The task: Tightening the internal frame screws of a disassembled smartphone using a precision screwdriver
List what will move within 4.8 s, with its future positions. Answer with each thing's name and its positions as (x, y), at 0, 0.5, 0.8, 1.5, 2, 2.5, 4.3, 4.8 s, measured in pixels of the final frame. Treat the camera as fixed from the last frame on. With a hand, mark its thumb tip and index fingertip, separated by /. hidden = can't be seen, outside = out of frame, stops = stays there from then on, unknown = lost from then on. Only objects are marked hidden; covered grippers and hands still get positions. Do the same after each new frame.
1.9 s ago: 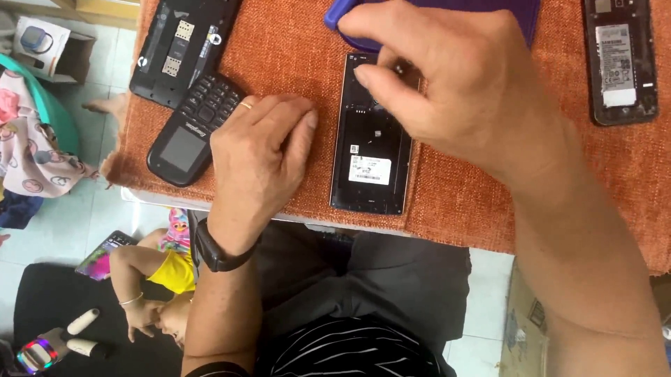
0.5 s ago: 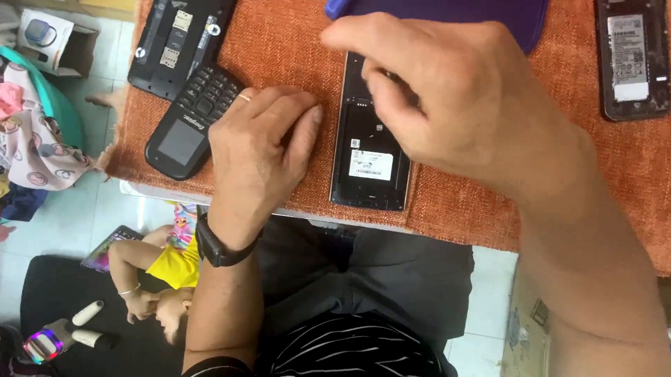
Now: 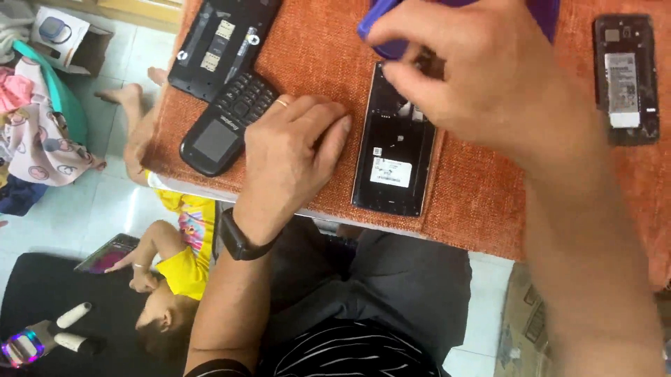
black precision screwdriver with silver rings: (421, 67) (433, 64) (437, 64) (441, 59) (442, 66) (447, 58) (416, 96) (437, 78)
right hand: (393, 58)/(375, 38) (425, 56)/(388, 21) (423, 59)/(386, 23) (428, 48)/(405, 14) (419, 57)/(397, 34) (428, 51)/(399, 24) (389, 74)/(395, 79) (417, 59)/(407, 51)

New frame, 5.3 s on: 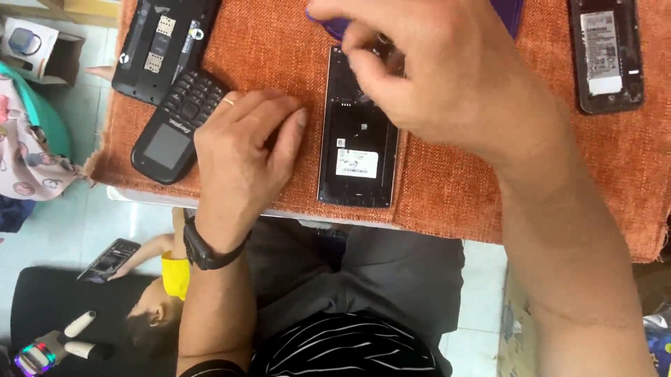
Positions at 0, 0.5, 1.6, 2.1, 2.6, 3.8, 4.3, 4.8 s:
black precision screwdriver with silver rings: (380, 54) (381, 56) (358, 32) hidden hidden hidden hidden hidden
left hand: (304, 107)/(301, 109) (302, 108)/(301, 109) (289, 233)/(290, 216) (297, 230)/(291, 213) stops
right hand: (368, 38)/(323, 17) (357, 42)/(328, 24) (358, 25)/(325, 4) unknown

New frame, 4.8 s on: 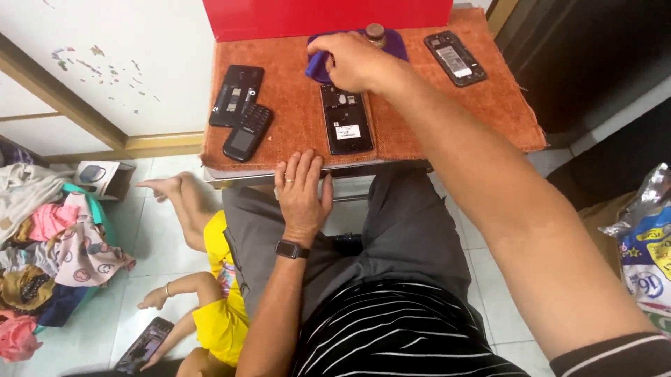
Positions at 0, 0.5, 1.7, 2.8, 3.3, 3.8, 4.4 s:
right hand: (341, 68)/(310, 55) (328, 71)/(313, 66) (341, 70)/(320, 53) (343, 66)/(332, 49) (345, 63)/(330, 54) (346, 64)/(325, 59) (336, 71)/(332, 61)

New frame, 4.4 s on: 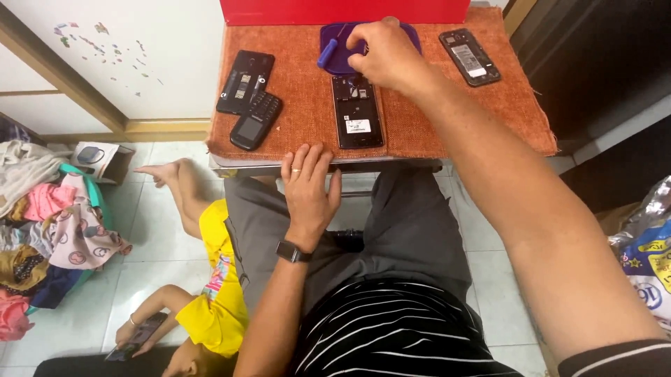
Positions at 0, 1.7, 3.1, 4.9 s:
left hand: (336, 169)/(331, 152) (358, 285)/(361, 285) (354, 132)/(341, 109) (355, 125)/(342, 109)
right hand: (350, 61)/(347, 49) (357, 60)/(338, 59) (351, 49)/(324, 29) (360, 60)/(371, 64)

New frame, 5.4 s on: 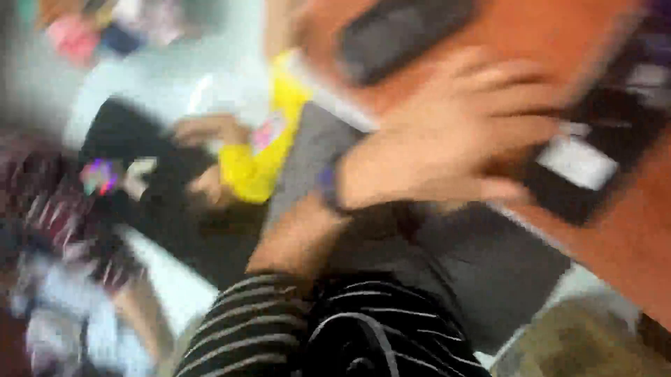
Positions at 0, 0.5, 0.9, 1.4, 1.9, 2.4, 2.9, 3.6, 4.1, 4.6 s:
black precision screwdriver with silver rings: outside outside outside outside outside outside outside outside (650, 227) (646, 227)
left hand: (537, 208)/(564, 133) (539, 212)/(558, 143) (550, 211)/(561, 145) (555, 212)/(562, 146) (556, 213)/(567, 144) (552, 212)/(565, 144) (548, 212)/(563, 144) (531, 214)/(549, 156) (528, 210)/(543, 158) (528, 213)/(543, 159)

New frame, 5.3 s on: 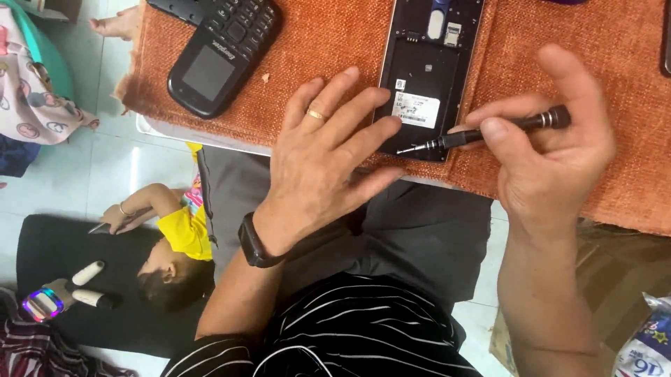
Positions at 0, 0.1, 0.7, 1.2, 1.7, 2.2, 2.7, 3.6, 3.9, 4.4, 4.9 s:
black precision screwdriver with silver rings: (484, 133) (486, 132) (484, 132) (486, 137) (488, 144) (487, 151) (460, 143) (421, 137) (415, 124) (426, 130) (427, 134)
left hand: (406, 167)/(395, 121) (405, 165)/(395, 120) (406, 165)/(394, 123) (405, 160)/(394, 121) (405, 155)/(391, 118) (400, 157)/(386, 110) (397, 155)/(386, 115) (356, 181)/(351, 155) (349, 181)/(347, 162) (363, 188)/(349, 159) (384, 181)/(360, 150)
right hand: (487, 114)/(547, 47) (488, 113)/(547, 47) (483, 114)/(537, 52) (489, 116)/(538, 62) (493, 124)/(536, 88) (501, 129)/(531, 106) (453, 126)/(438, 104) (393, 130)/(390, 116) (402, 125)/(395, 112) (413, 128)/(393, 105) (409, 133)/(391, 105)

